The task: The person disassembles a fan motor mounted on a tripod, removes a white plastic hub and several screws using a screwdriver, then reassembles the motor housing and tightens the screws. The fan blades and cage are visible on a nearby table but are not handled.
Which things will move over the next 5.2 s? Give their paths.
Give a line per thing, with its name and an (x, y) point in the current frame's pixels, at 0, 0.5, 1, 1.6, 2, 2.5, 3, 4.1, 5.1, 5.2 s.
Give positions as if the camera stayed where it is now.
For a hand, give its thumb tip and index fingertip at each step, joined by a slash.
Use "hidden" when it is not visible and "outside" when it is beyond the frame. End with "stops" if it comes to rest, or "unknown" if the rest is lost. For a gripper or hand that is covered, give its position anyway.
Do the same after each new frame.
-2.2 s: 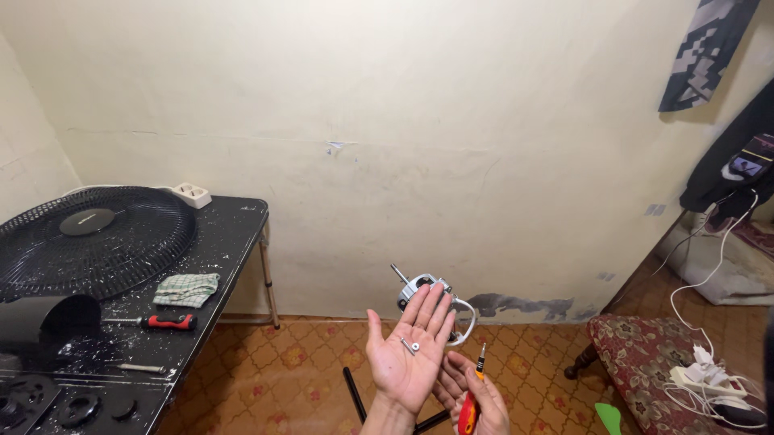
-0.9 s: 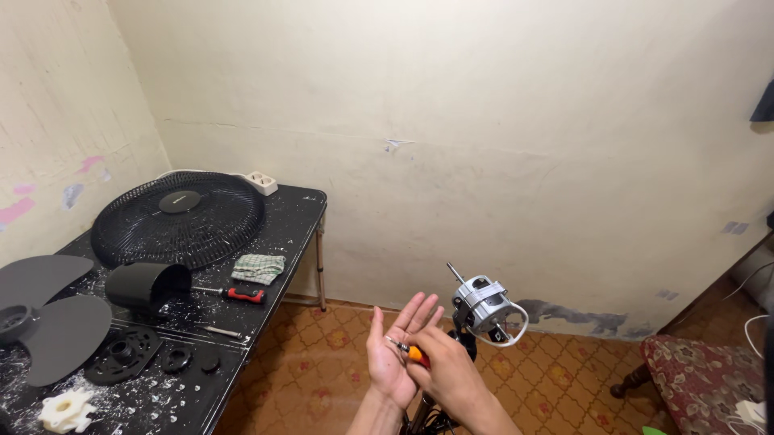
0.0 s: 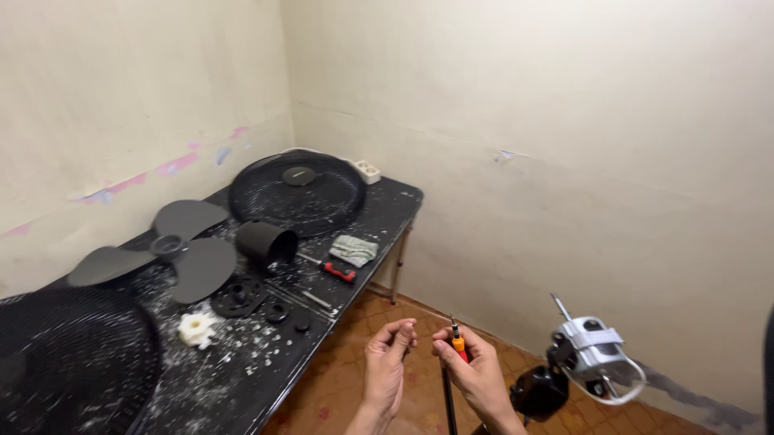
red and orange screwdriver: (458, 344) (398, 348) (335, 360) (271, 368) (265, 360) (257, 358) (258, 386) (259, 386) (442, 366) (473, 380)
left hand: (407, 328)/(415, 323) (305, 345)/(308, 334) (244, 369)/(239, 371) (247, 368)/(241, 364) (245, 368)/(242, 364) (243, 366)/(240, 365) (242, 366)/(241, 363) (242, 367)/(239, 366) (319, 337)/(315, 334) (364, 340)/(361, 335)
right hand: (439, 344)/(436, 341) (380, 353)/(376, 346) (319, 369)/(318, 364) (263, 375)/(269, 365) (258, 365)/(262, 354) (253, 364)/(256, 352) (265, 389)/(256, 369) (261, 391)/(258, 359) (442, 373)/(431, 375) (473, 386)/(463, 387)

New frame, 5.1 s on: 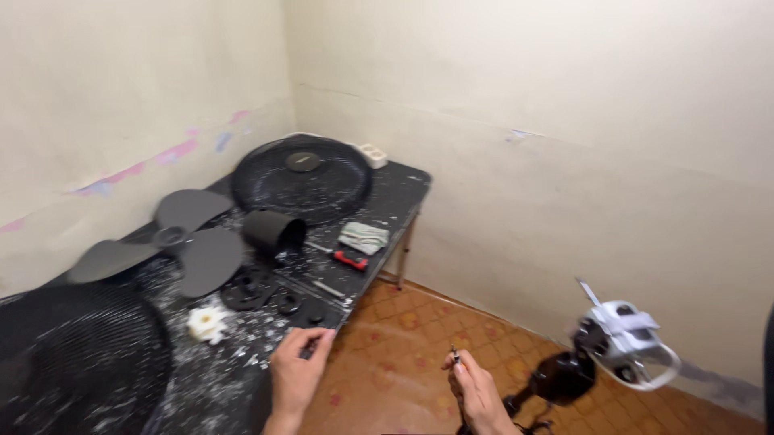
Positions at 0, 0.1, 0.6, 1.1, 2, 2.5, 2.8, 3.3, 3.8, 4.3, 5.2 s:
red and orange screwdriver: (456, 360) (489, 374) (698, 404) (643, 360) (606, 389) (601, 376) (612, 364) (529, 321) (535, 326) (523, 293) (533, 298)
silver fan motor: (622, 337) (622, 337) (622, 337) (596, 320) (576, 311) (574, 311) (574, 311) (574, 311) (571, 309) stops
left hand: (329, 334)/(324, 331) (376, 337)/(373, 332) (595, 388)/(549, 323) (602, 345)/(581, 284) (549, 307)/(547, 281) (555, 329)/(552, 307) (610, 394)/(602, 355) (555, 339)/(534, 324) (549, 336)/(539, 323) (535, 305)/(527, 300) (523, 303)/(520, 299)
right hand: (457, 367)/(445, 369) (489, 380)/(478, 380) (687, 399)/(673, 404) (645, 330)/(621, 317) (617, 362)/(601, 372) (611, 358)/(595, 355) (617, 357)/(606, 348) (597, 350)/(587, 350) (548, 384)/(562, 347) (514, 352)/(525, 338) (602, 338)/(602, 308)

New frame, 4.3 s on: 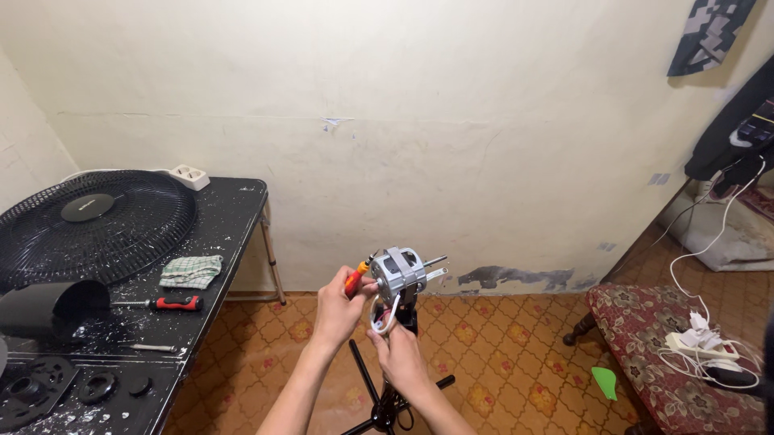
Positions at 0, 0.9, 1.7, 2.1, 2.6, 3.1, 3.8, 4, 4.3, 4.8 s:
red and orange screwdriver: (357, 277) (357, 282) (358, 302) (361, 302) (373, 299) (370, 290) (370, 296) (370, 296) (369, 294) (372, 299)
left hand: (370, 284)/(362, 282) (348, 290)/(347, 287) (357, 313)/(350, 299) (358, 312)/(352, 301) (371, 307)/(363, 302) (372, 295)/(359, 287) (373, 301)/(360, 298) stops
right hand: (369, 333)/(377, 316) (433, 291)/(428, 264) (400, 291)/(407, 268) (401, 294)/(408, 270) (406, 293)/(416, 274) (411, 292)/(421, 273) (407, 294)/(419, 275) (412, 296)/(418, 275) (415, 317)/(417, 278) (408, 298)/(419, 277)

